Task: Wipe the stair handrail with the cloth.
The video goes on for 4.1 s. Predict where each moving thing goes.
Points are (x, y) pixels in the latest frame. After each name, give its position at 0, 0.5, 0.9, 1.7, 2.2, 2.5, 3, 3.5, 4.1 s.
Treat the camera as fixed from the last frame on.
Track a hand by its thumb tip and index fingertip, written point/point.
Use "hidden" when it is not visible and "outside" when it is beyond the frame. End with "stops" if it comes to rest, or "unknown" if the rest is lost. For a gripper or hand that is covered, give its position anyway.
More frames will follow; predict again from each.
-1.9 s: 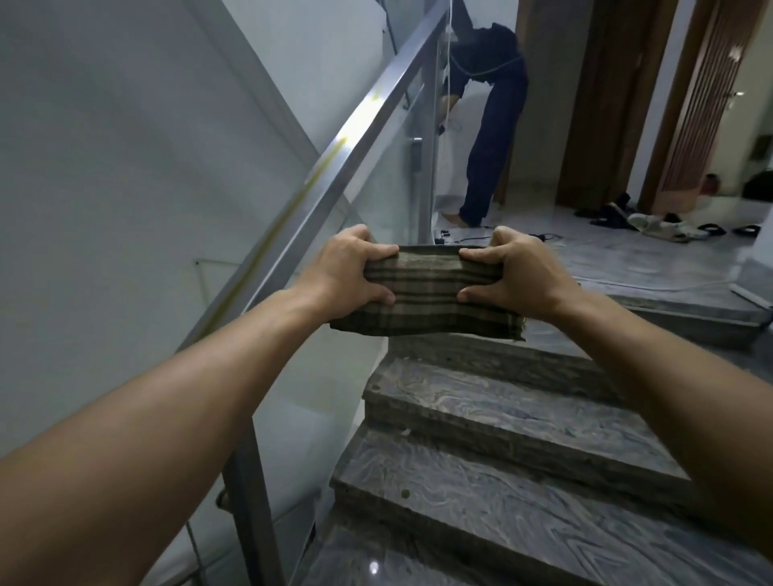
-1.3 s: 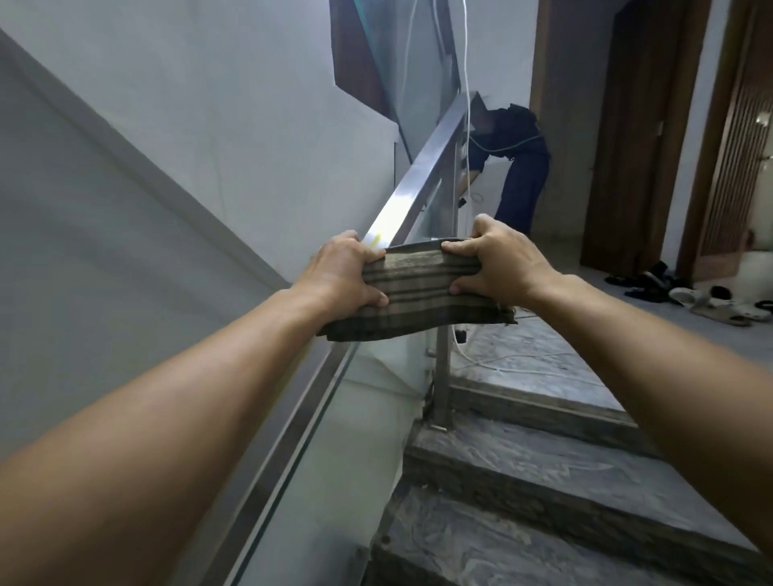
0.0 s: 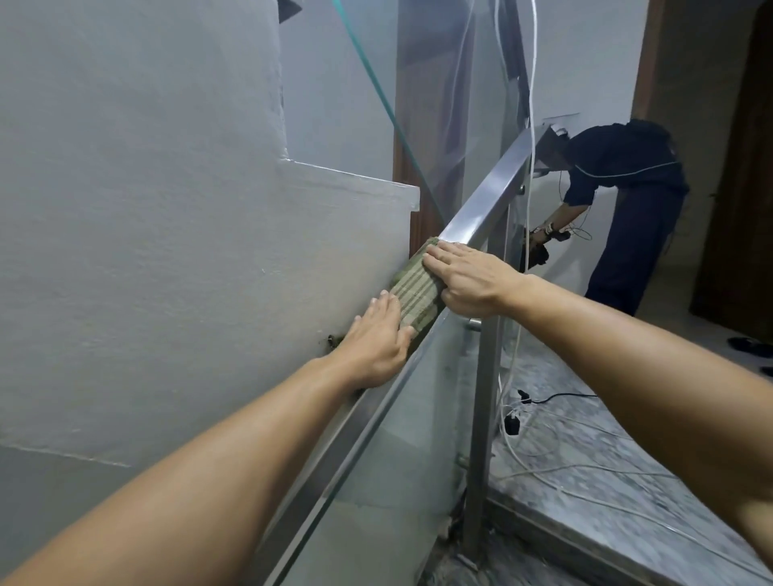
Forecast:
green plaid cloth: (413, 298) (378, 349) (317, 436) outside hidden hidden hidden hidden hidden
left hand: (409, 327)/(394, 301) (370, 400)/(348, 346) (299, 505)/(277, 430) outside unknown
right hand: (445, 285)/(428, 253) (414, 336)/(390, 295) (361, 403)/(325, 360) outside unknown

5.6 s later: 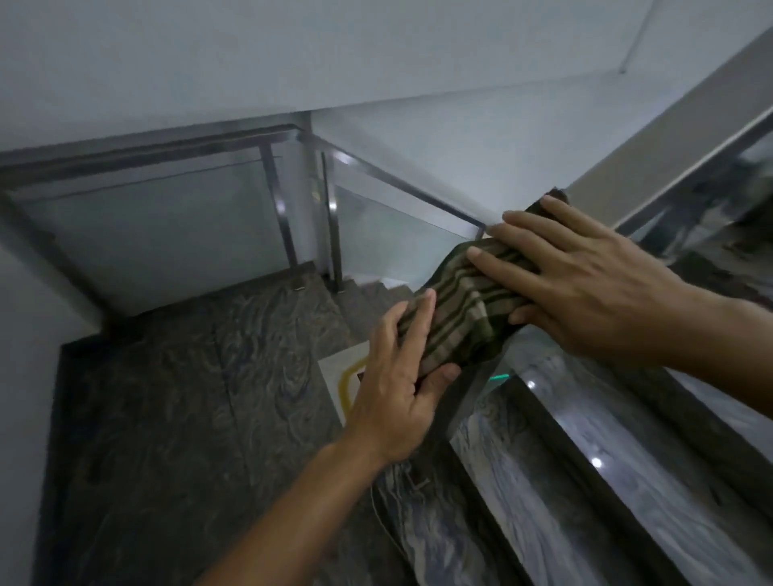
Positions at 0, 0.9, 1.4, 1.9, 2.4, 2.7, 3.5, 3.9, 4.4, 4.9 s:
green plaid cloth: (469, 302) (427, 333) (408, 379) (370, 419) (357, 416) (353, 403) (357, 360) (370, 346) (388, 341) (408, 336)
left hand: (458, 361)/(429, 289) (396, 354)/(414, 292) (378, 390)/(413, 347) (354, 399)/(394, 399) (338, 403)/(376, 400) (342, 385)/(374, 383) (374, 350)/(402, 349) (391, 340)/(421, 342) (410, 334)/(444, 345) (435, 334)/(460, 338)
right hand: (510, 310)/(480, 245) (442, 394)/(460, 319) (380, 394)/(421, 393) (355, 456)/(397, 430) (338, 441)/(382, 429) (333, 433)/(377, 426) (304, 358)/(346, 369) (309, 342)/(349, 344) (330, 324)/(370, 333) (348, 317)/(392, 333)

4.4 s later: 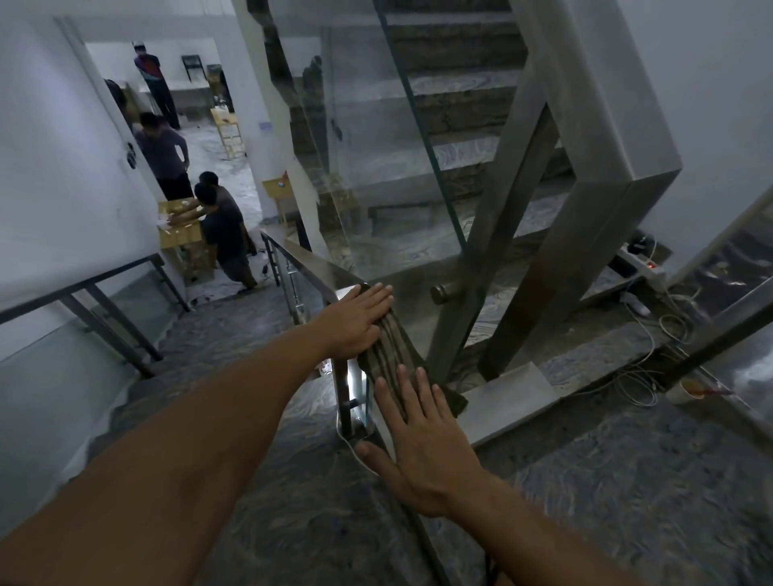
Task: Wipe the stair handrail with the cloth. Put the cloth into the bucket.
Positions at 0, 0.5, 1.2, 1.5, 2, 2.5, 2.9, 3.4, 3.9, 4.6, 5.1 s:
green plaid cloth: (391, 350) (379, 329) (397, 373) (435, 404) (472, 415) (534, 397) (593, 405) (751, 378) outside outside outside
left hand: (378, 323)/(393, 292) (372, 302)/(376, 280) (378, 354)/(373, 310) (409, 403)/(393, 352) (444, 446)/(420, 394) (517, 432)/(516, 379) (568, 400)/(574, 368) (703, 358)/(706, 365) outside outside outside
right hand: (360, 441)/(382, 371) (349, 406)/(379, 344) (401, 469)/(402, 403) (484, 455)/(461, 425) (517, 431)/(507, 413) (563, 402)/(562, 402) (628, 416)/(627, 411) outside outside outside outside

